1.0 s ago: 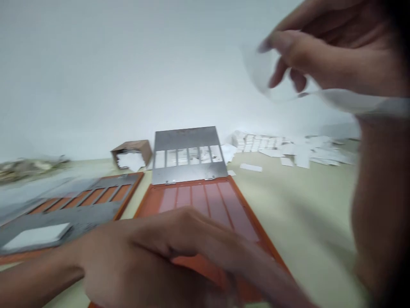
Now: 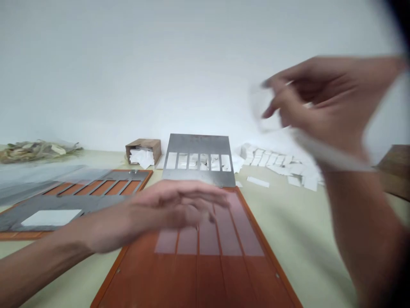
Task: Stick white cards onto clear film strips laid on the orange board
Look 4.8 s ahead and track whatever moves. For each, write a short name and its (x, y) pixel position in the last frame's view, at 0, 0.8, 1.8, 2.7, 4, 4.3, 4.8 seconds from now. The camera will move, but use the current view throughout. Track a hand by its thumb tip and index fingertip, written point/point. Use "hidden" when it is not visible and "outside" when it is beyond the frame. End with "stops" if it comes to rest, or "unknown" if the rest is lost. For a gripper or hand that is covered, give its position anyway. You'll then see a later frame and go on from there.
clear film strip: hidden (184, 167) (146, 226) (148, 227) (151, 223) (151, 223) (150, 228)
left hand: (200, 224)/(220, 206) (186, 185)/(187, 187) (143, 233)/(128, 254) (160, 196)/(171, 188) (161, 193)/(167, 189) (161, 195)/(167, 188) (177, 194)/(185, 188)

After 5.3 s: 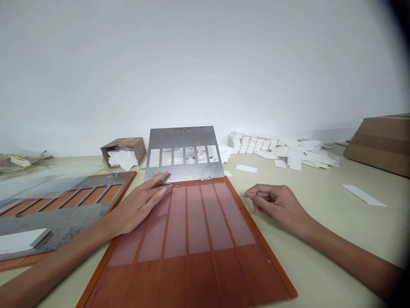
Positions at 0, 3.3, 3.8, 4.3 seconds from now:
hinged slotted metal plate: (184, 154) (177, 217) (166, 221) (182, 236)
right hand: (248, 195)/(248, 204) (248, 227)/(229, 211) (187, 249)/(191, 229) (193, 293)/(190, 267)

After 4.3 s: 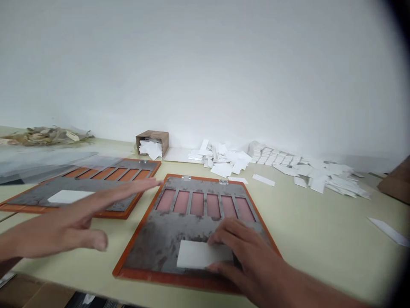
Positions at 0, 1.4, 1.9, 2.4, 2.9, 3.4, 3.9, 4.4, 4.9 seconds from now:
hinged slotted metal plate: (199, 227) (195, 216) stops
small stack of white cards: hidden (192, 154) (200, 152) (136, 143) (189, 149) (179, 147) (135, 156) (145, 164) (152, 166)

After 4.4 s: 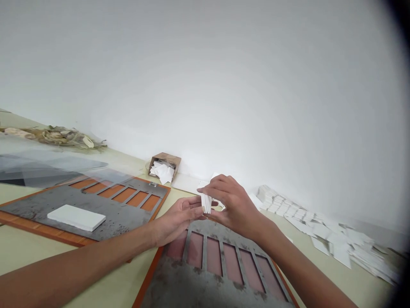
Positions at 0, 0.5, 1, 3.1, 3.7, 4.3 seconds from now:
small stack of white cards: (207, 204) (206, 205) (209, 206) (217, 190) (225, 185) (217, 211)
left hand: (207, 207)/(217, 203) (208, 214)/(209, 203) (203, 210)/(200, 195) (196, 193)/(207, 197) (197, 194)/(206, 197) (204, 203)/(213, 210)
right hand: (202, 207)/(198, 195) (199, 213)/(197, 202) (197, 218)/(194, 199) (221, 191)/(223, 187) (226, 185)/(229, 184) (207, 224)/(205, 203)

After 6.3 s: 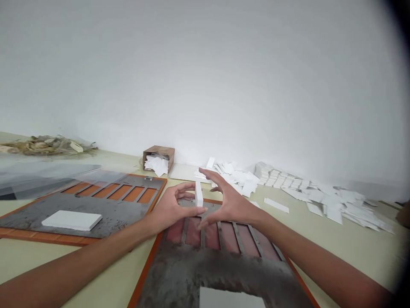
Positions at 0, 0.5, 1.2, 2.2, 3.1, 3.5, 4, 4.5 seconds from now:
small stack of white cards: (199, 195) (200, 196) (245, 213) (272, 236) (264, 233) (255, 232) stops
left hand: (203, 210)/(199, 184) (204, 217)/(191, 167) (198, 194)/(197, 180) (196, 193)/(195, 185) (195, 191)/(195, 186) (195, 189)/(196, 187) stops
right hand: (200, 226)/(199, 168) (197, 222)/(195, 179) (247, 237)/(233, 201) (276, 263)/(264, 231) (266, 258)/(250, 218) (254, 260)/(241, 215) stops

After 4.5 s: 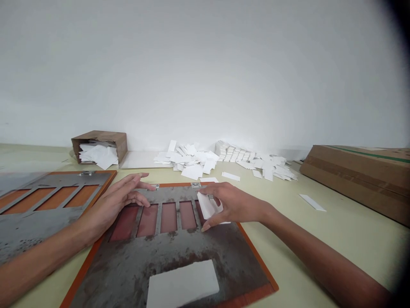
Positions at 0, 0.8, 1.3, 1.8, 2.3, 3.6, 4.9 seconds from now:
small stack of white cards: (208, 206) (187, 205) (186, 209) (190, 209) (189, 210) (170, 212) (125, 217)
left hand: (143, 175)/(150, 173) (141, 174)/(147, 173) (142, 174)/(149, 174) (140, 175)/(148, 175) (142, 175)/(149, 174) (133, 172)/(143, 174) (108, 161)/(118, 164)
right hand: (206, 231)/(196, 194) (182, 237)/(195, 211) (180, 241)/(191, 214) (185, 238)/(189, 210) (184, 237)/(190, 211) (163, 242)/(172, 210) (95, 265)/(141, 217)

